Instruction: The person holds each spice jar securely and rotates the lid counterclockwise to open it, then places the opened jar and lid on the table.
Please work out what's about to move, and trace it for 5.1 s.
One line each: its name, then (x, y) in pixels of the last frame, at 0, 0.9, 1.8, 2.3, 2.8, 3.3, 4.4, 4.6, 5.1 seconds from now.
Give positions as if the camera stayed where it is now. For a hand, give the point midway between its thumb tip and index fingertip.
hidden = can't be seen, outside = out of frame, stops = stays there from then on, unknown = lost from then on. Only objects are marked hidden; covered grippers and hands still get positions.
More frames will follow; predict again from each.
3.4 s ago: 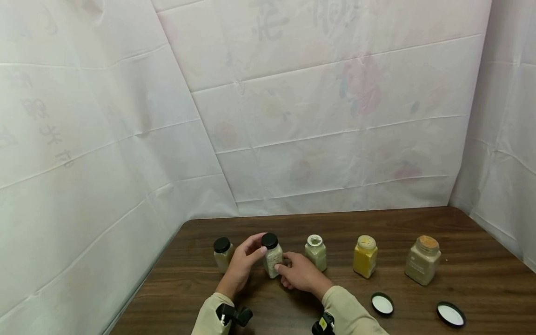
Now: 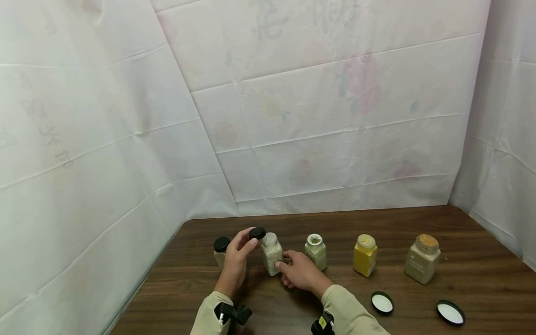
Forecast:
black screw lid of the white spice jar: (257, 234) (256, 249) (264, 272) (276, 285) (276, 290) (278, 291) stops
left hand: (249, 236) (248, 251) (260, 271) (269, 287) (273, 289) (273, 290) (248, 270) (239, 268) (219, 268)
right hand: (272, 260) (272, 261) (272, 261) (272, 261) (272, 261) (272, 261) (275, 265) (274, 268) (271, 273)

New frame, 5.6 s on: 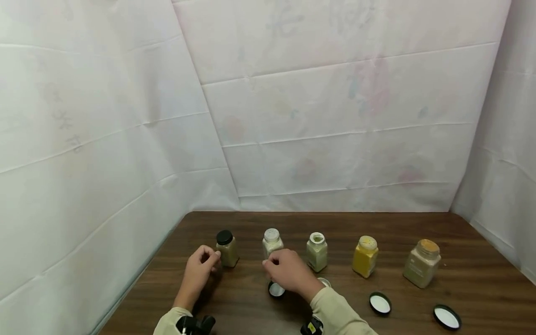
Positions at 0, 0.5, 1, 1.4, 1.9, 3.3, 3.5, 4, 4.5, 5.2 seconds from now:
right hand: (257, 269) (235, 260) (228, 251) (228, 244) (226, 241) (218, 237) (218, 237) (217, 238) stops

